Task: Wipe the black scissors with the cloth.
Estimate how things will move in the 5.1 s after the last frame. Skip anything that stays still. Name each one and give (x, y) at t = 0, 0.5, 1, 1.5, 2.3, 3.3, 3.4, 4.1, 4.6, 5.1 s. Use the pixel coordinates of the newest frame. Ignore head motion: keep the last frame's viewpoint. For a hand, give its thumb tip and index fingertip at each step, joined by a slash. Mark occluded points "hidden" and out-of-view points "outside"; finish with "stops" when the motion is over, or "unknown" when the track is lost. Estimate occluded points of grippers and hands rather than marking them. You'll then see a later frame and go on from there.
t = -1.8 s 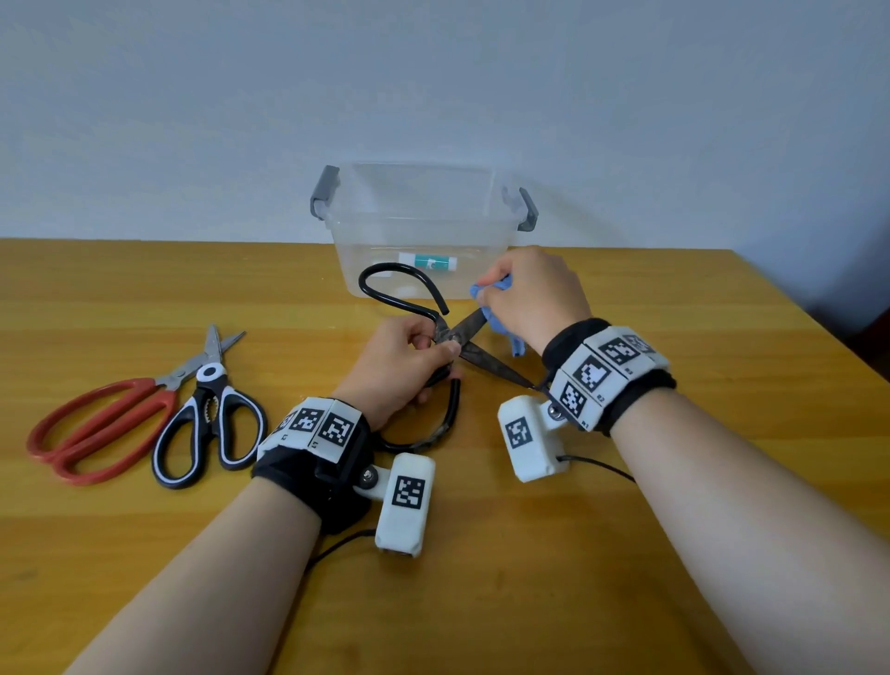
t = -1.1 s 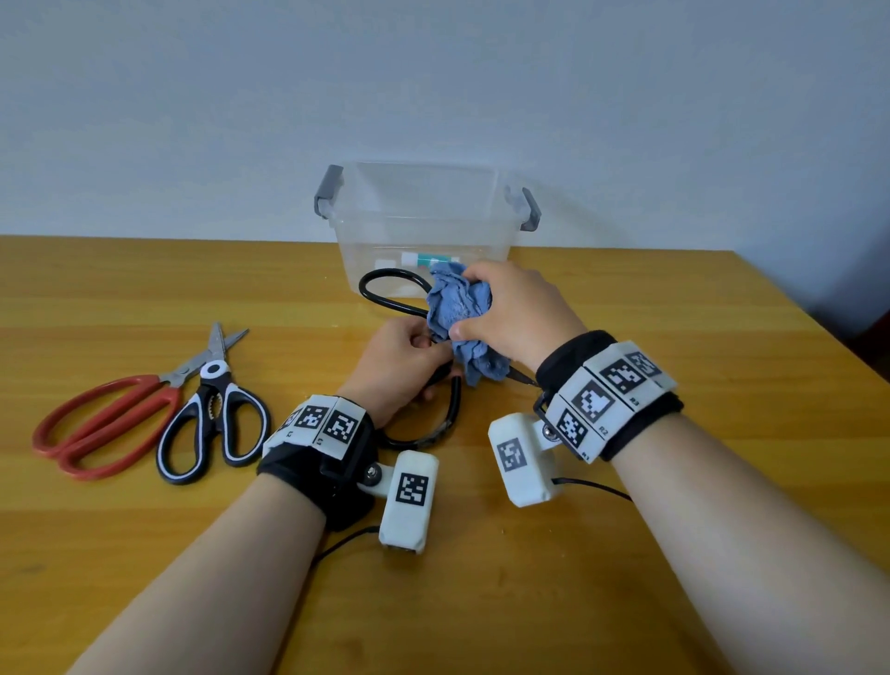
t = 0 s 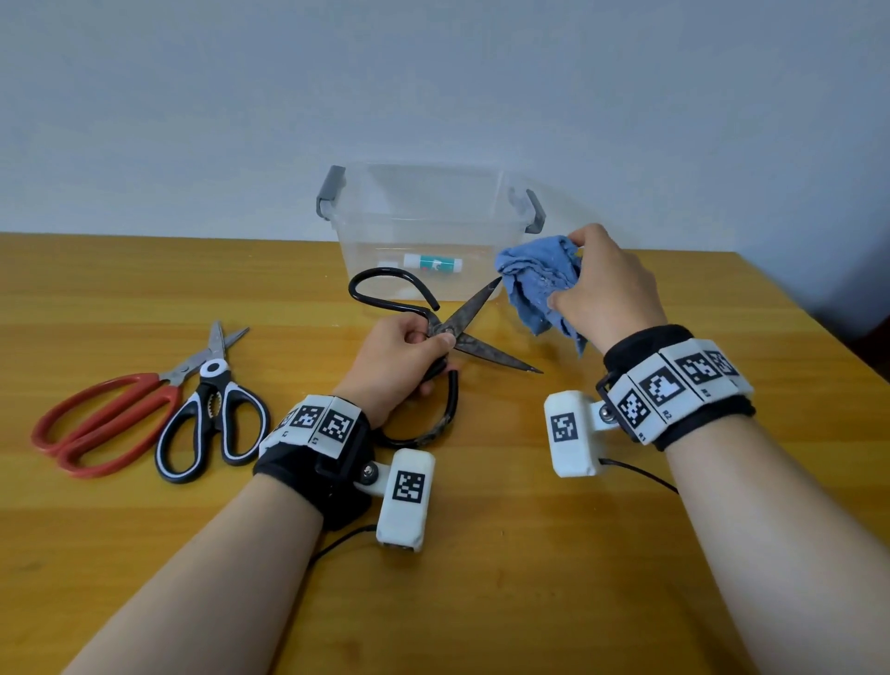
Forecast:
blue cloth: (537, 281) (519, 338) (520, 332) (470, 355) (481, 332) (465, 327) (478, 307) (503, 296) (475, 333) (498, 335)
right hand: (559, 289)/(574, 250) (486, 300)/(521, 319) (504, 268)/(536, 283) (473, 331)/(440, 344) (500, 304)/(456, 302) (465, 304)/(444, 307) (479, 295)/(454, 299) (515, 291)/(496, 283) (470, 302)/(449, 310) (481, 300)/(455, 298)

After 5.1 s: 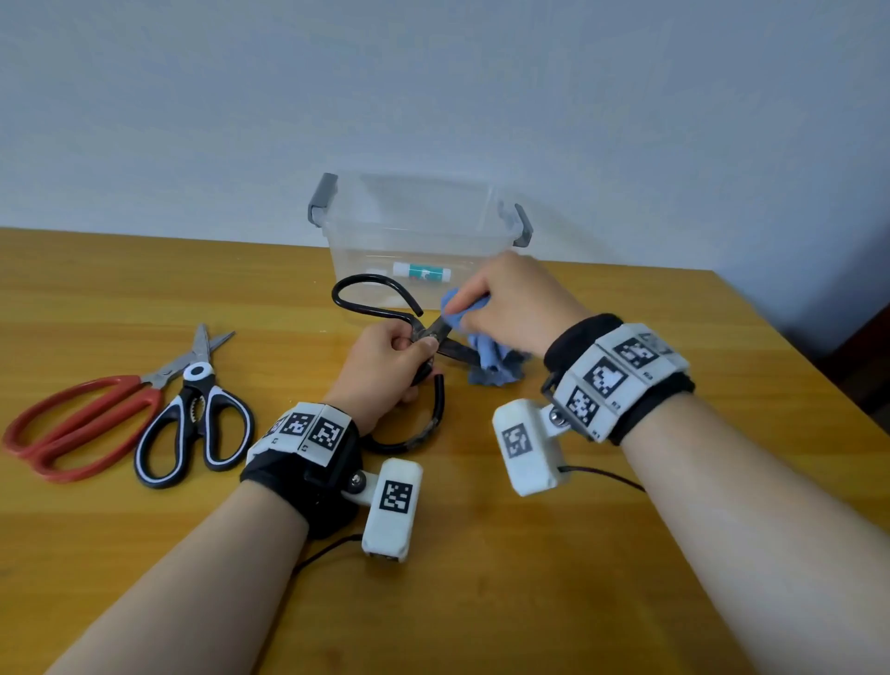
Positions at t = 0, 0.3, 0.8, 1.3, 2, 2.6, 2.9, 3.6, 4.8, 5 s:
blue cloth: (485, 345) (477, 351) (490, 315) (483, 323) (492, 313) (434, 330) (453, 315) (449, 316) (522, 296) (509, 304)
right hand: (469, 310)/(444, 307) (464, 317)/(443, 321) (489, 287)/(482, 272) (480, 289)/(464, 282) (489, 282)/(470, 276) (448, 326)/(405, 327) (445, 311)/(432, 288) (440, 308)/(423, 300) (518, 310)/(556, 277) (536, 313)/(532, 278)

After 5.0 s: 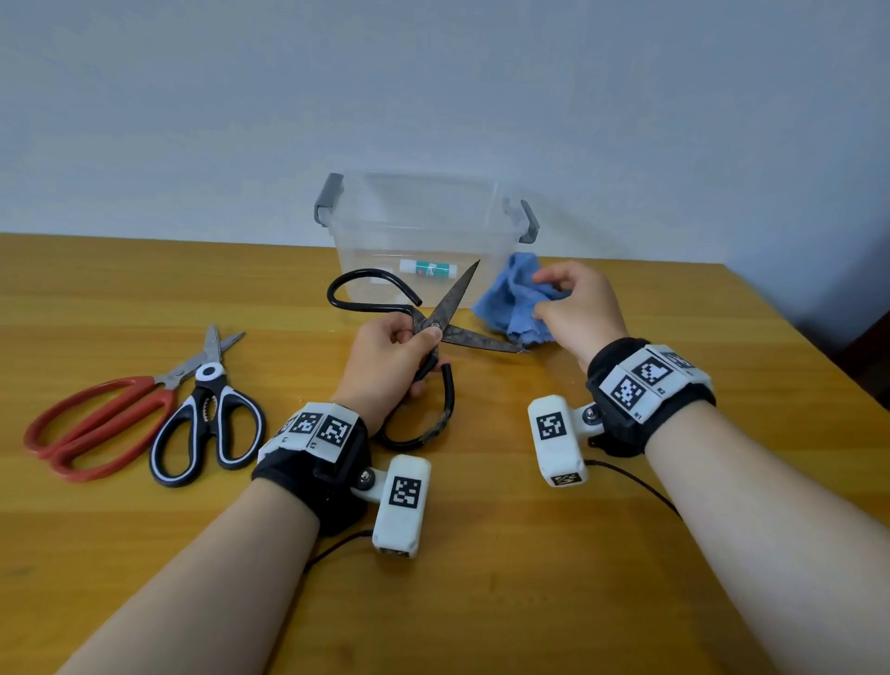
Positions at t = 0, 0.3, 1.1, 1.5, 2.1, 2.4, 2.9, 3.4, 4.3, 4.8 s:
black iron scissors: (430, 326) (424, 319) (423, 320) (423, 319) (422, 320) (423, 323) (425, 324) (428, 327) (404, 286) (428, 296)
blue cloth: (516, 301) (508, 304) (509, 302) (535, 270) (517, 304) (522, 316) (492, 355) (539, 352) (463, 352) (480, 352)
left hand: (432, 328)/(411, 342) (427, 322)/(411, 331) (428, 323)/(407, 335) (427, 322)/(410, 333) (422, 328)/(415, 339) (422, 327)/(412, 346) (427, 332)/(405, 348) (430, 330)/(404, 345) (406, 291)/(401, 293) (435, 309)/(422, 311)
right hand: (544, 309)/(539, 275) (498, 304)/(535, 283) (501, 250)/(513, 284) (552, 226)/(561, 221) (447, 320)/(452, 333) (453, 332)/(469, 342) (451, 337)/(473, 327) (522, 326)/(527, 341) (445, 310)/(442, 304) (441, 301)/(450, 308)

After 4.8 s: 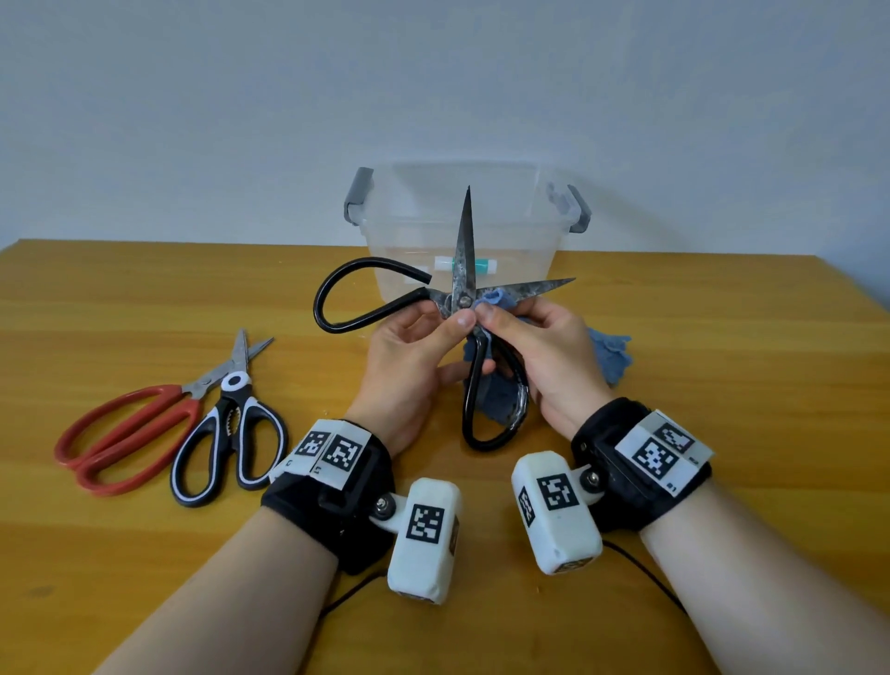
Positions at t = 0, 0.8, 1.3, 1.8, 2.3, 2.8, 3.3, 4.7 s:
black iron scissors: (463, 301) (464, 302) (442, 293) (430, 287) (457, 287) (455, 291) (461, 292) (471, 297)
blue cloth: (521, 365) (514, 340) (509, 332) (493, 351) (495, 354) (494, 354) (500, 337) (499, 340)
left hand: (470, 317)/(456, 318) (466, 317)/(450, 319) (432, 298)/(438, 320) (433, 291)/(424, 310) (455, 293)/(446, 312) (453, 295)/(444, 308) (457, 298)/(448, 309) (469, 304)/(461, 317)
right hand: (478, 307)/(488, 314) (511, 284)/(515, 315) (530, 283)/(529, 295) (483, 314)/(483, 285) (483, 302)/(480, 282) (479, 308)/(478, 288) (509, 291)/(510, 276) (495, 295)/(498, 287)

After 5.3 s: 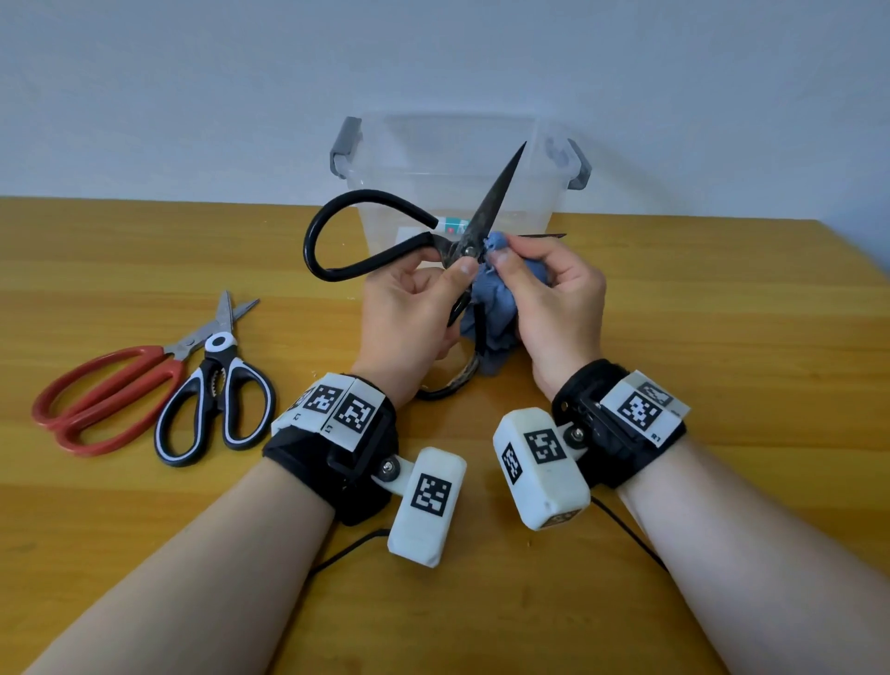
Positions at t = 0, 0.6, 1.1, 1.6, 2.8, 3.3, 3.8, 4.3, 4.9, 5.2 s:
black iron scissors: (467, 252) (472, 253) (462, 254) (460, 253) (452, 252) (439, 245) (448, 248) (445, 249) (430, 242) (421, 242)
blue cloth: (498, 299) (516, 288) (515, 287) (517, 286) (543, 268) (499, 253) (482, 263) (485, 288) (493, 267) (478, 271)
left hand: (464, 261)/(455, 272) (468, 264)/(455, 272) (459, 265)/(444, 272) (457, 265)/(443, 273) (448, 261)/(434, 266) (439, 256)/(427, 263) (450, 259)/(444, 269) (442, 260)/(433, 267) (430, 253)/(418, 276) (422, 246)/(399, 254)
right hand: (498, 252)/(502, 242) (541, 234)/(544, 228) (541, 242)/(543, 229) (543, 243)/(550, 226) (584, 242)/(588, 233) (500, 255)/(518, 222) (481, 264)/(481, 224) (498, 279)/(488, 266) (494, 276)/(517, 232) (480, 262)/(491, 253)

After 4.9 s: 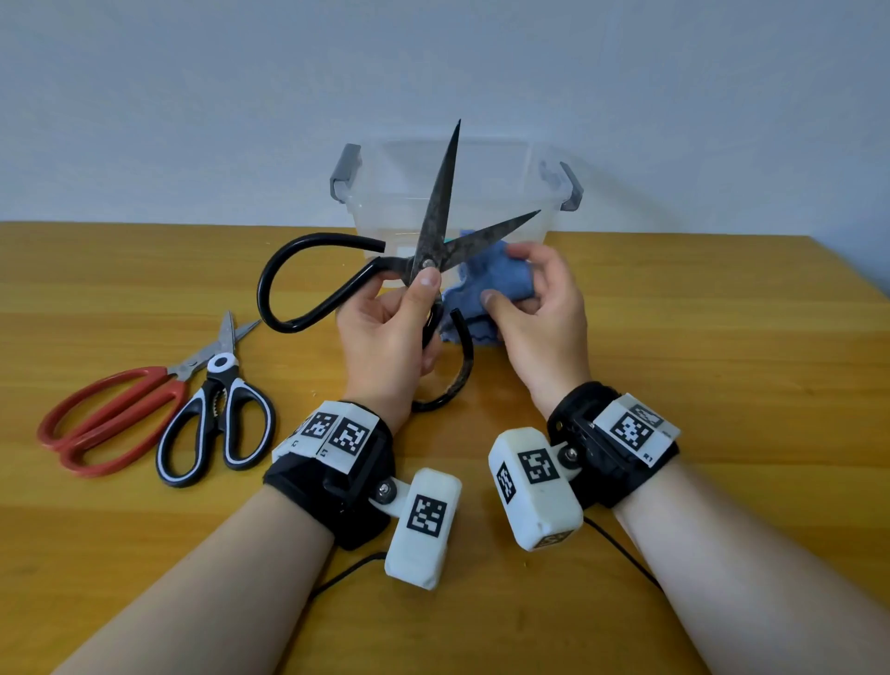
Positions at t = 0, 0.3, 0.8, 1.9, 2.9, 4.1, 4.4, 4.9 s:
black iron scissors: (426, 264) (418, 263) (421, 265) (448, 274) (454, 276) (433, 272) (454, 273) (434, 271)
blue cloth: (488, 287) (474, 291) (489, 308) (481, 302) (509, 302) (491, 302) (485, 312) (520, 288)
left hand: (426, 275)/(415, 297) (418, 268)/(397, 275) (423, 274)/(411, 285) (445, 280)/(438, 291) (451, 285)/(440, 293) (433, 280)/(416, 279) (453, 286)/(446, 281) (433, 279)/(410, 274)
right hand: (490, 296)/(511, 253) (476, 283)/(486, 274) (511, 299)/(546, 316) (469, 288)/(473, 280) (526, 265)/(528, 268) (512, 272)/(514, 243) (493, 289)/(484, 265) (566, 272)/(550, 263)

